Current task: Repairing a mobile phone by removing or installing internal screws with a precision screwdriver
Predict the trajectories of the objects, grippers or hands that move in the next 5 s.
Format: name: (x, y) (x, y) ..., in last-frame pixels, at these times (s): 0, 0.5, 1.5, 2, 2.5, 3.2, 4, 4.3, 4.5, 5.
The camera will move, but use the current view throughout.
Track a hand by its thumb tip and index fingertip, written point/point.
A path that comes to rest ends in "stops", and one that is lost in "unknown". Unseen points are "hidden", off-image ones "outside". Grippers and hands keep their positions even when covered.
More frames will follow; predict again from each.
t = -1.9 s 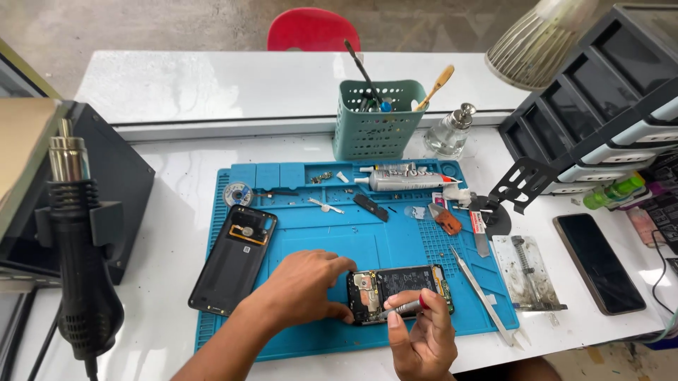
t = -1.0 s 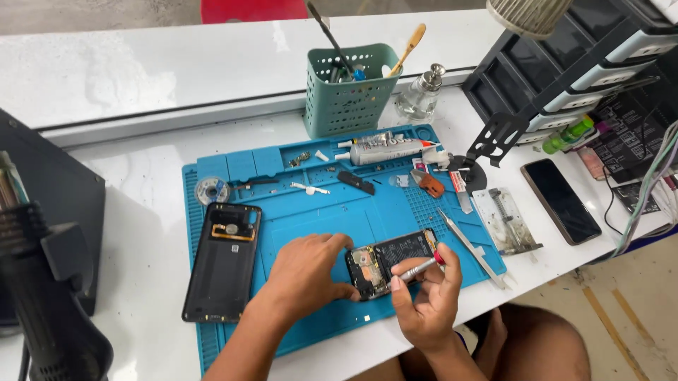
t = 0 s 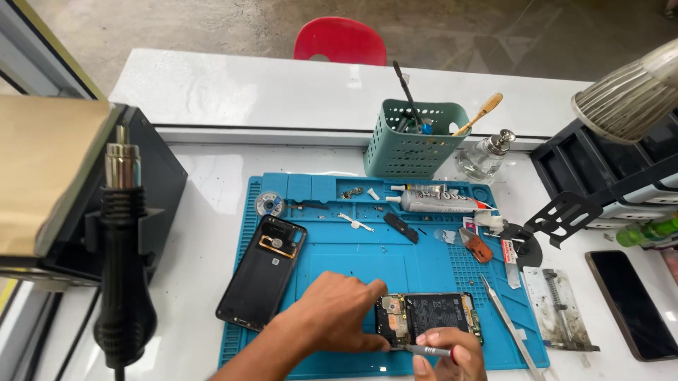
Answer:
silver precision screwdriver with red cap: (432, 350) (437, 348) (422, 330) (436, 333) (432, 338) stops
left hand: (390, 351)/(376, 297) (380, 348)/(358, 314) (390, 313)/(363, 309) (388, 312)/(364, 308) (385, 298)/(362, 305) (376, 314)/(365, 319) (388, 322)/(370, 323) (387, 322)/(370, 322) (388, 322)/(374, 322) (388, 323)/(376, 323)
right hand: (424, 355)/(459, 336) (440, 357)/(471, 344) (412, 339)/(426, 321) (427, 341)/(455, 320) (422, 347)/(454, 331) (433, 352)/(464, 331) (428, 357)/(464, 339) (433, 350)/(464, 334) (421, 352)/(459, 336) (428, 351)/(463, 333)

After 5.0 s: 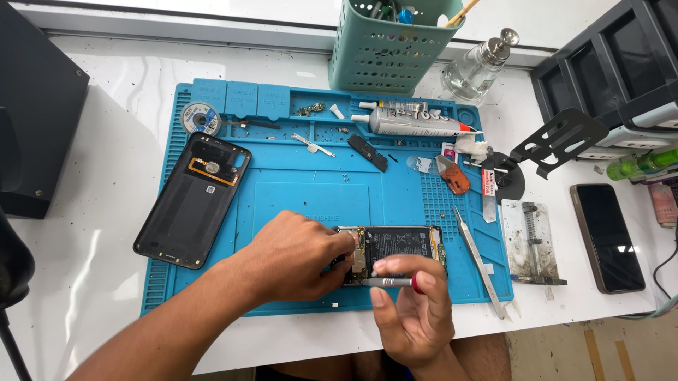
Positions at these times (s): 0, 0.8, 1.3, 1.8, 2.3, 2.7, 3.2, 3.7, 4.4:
silver precision screwdriver with red cap: (388, 282) (391, 280) (388, 285) (402, 281) (401, 278) (380, 278) (378, 281) (373, 284) (365, 293)
left hand: (345, 260)/(331, 259) (342, 272)/(332, 267) (344, 263)/(324, 267) (338, 284)/(337, 281) (328, 266)/(330, 268) (328, 228)/(316, 242) (330, 226)/(324, 235) (332, 217)/(324, 226) (336, 182)/(342, 179)
right hand: (385, 291)/(423, 274) (384, 289)/(426, 267) (379, 294)/(425, 273) (391, 289)/(438, 268) (392, 286)/(443, 265) (374, 290)/(416, 269) (374, 291)/(413, 272) (371, 295)/(409, 280) (349, 301)/(388, 293)

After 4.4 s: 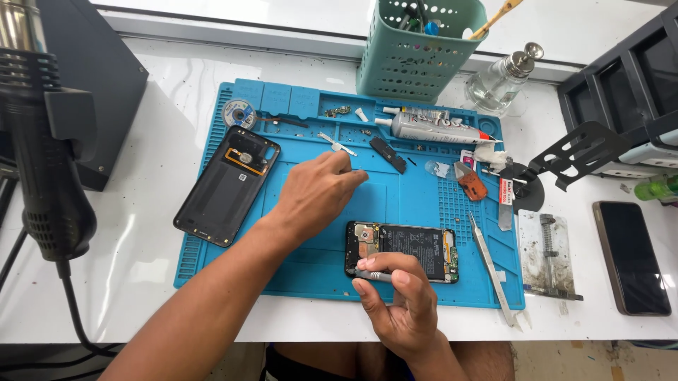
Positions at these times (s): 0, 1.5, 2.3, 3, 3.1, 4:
silver precision screwdriver with red cap: (376, 275) (378, 255) (377, 262) (372, 266) (372, 266) (381, 260)
left hand: (357, 177)/(362, 175) (353, 216)/(345, 219) (352, 216)/(344, 221) (346, 205)/(333, 212) (344, 202)/(330, 212) (336, 214)/(345, 214)
right hand: (360, 285)/(397, 272) (373, 263)/(391, 244) (385, 270)/(402, 244) (381, 286)/(400, 257) (380, 284)/(399, 257) (379, 268)/(412, 241)

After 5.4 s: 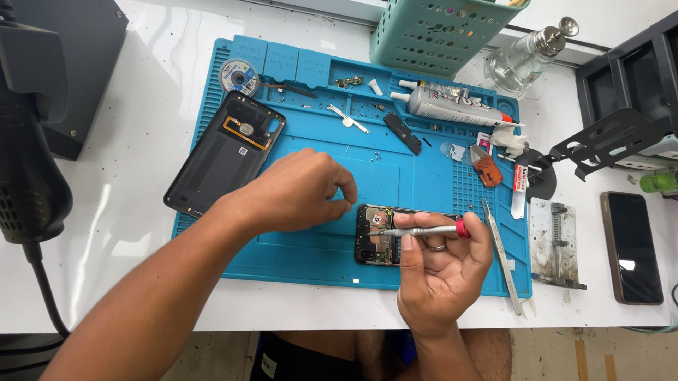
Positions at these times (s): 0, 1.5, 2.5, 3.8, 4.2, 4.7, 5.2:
silver precision screwdriver with red cap: (420, 231) (405, 235) stops
left hand: (343, 212)/(350, 212) (363, 160)/(376, 140) (356, 194)/(342, 205) (354, 198)/(341, 205) (365, 245)/(355, 237) stops
right hand: (414, 243)/(471, 217) (388, 245)/(436, 225) (394, 247)/(438, 219) (392, 251)/(443, 218) (395, 249)/(448, 213) (393, 249)/(451, 210) (385, 252)/(443, 217)

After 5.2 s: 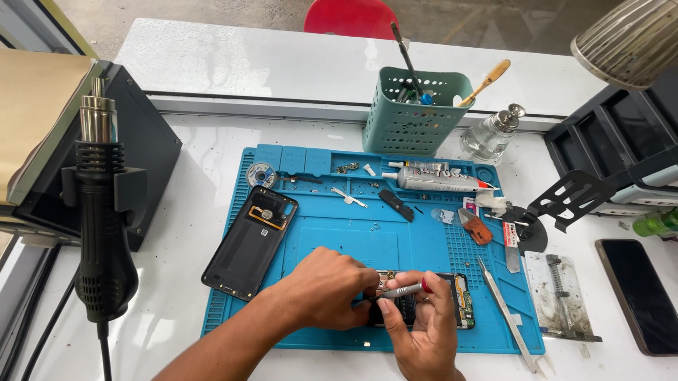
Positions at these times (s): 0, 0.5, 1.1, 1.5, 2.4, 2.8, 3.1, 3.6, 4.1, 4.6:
left hand: (370, 306)/(359, 298) (370, 307)/(361, 297) (361, 300)/(355, 294) (361, 290)/(355, 288) (364, 304)/(358, 297) (352, 281)/(343, 285) (348, 268)/(339, 277) (363, 243)/(356, 252) (369, 233)/(374, 225) (355, 239)/(370, 231)
right hand: (386, 308)/(427, 272) (387, 306)/(425, 274) (389, 308)/(427, 279) (394, 306)/(431, 277) (401, 304)/(443, 279) (405, 299)/(444, 276) (403, 296)/(439, 275) (392, 298)/(428, 275) stops

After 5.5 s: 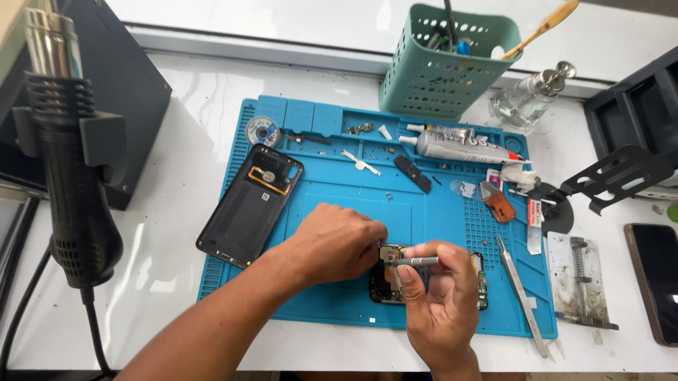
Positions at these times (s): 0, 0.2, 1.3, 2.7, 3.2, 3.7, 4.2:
left hand: (376, 242)/(363, 248) (374, 242)/(364, 248) (379, 249)/(364, 255) (383, 270)/(370, 266) stops
right hand: (408, 274)/(441, 250) (407, 270)/(429, 249) (408, 265)/(427, 232) (405, 267)/(437, 232) (402, 269)/(431, 233) (406, 269)/(439, 229) (402, 268)/(438, 228)

